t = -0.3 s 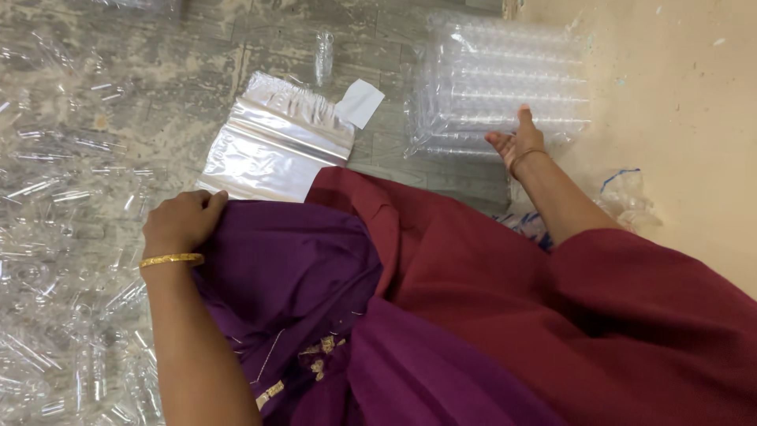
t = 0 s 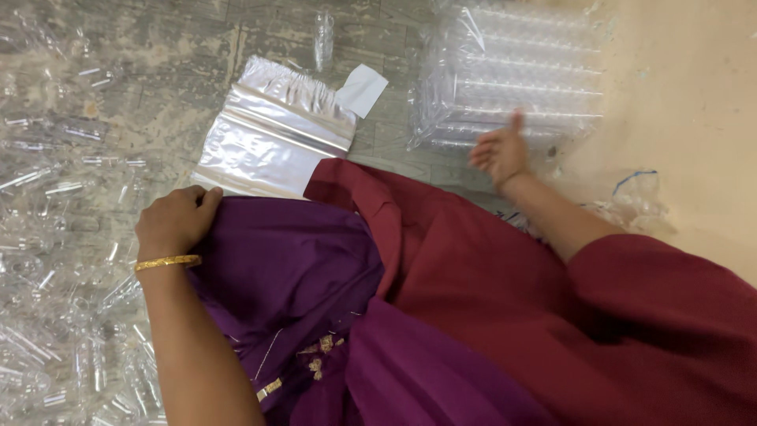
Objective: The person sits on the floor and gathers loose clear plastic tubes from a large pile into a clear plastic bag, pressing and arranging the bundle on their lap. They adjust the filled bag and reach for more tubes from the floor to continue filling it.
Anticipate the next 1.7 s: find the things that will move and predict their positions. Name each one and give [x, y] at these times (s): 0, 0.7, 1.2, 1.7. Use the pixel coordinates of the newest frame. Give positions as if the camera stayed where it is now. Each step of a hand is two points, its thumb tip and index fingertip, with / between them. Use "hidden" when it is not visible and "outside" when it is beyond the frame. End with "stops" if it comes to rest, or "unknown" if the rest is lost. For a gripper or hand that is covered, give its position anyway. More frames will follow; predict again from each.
empty clear plastic bag: [274, 133] [274, 133] [289, 109] [296, 117]
left hand: [218, 190]/[208, 201] [240, 175]/[235, 190] [222, 177]/[225, 186] [263, 147]/[260, 136]
right hand: [518, 112]/[478, 138] [243, 151]/[224, 149] [247, 136]/[237, 131] [273, 123]/[271, 113]

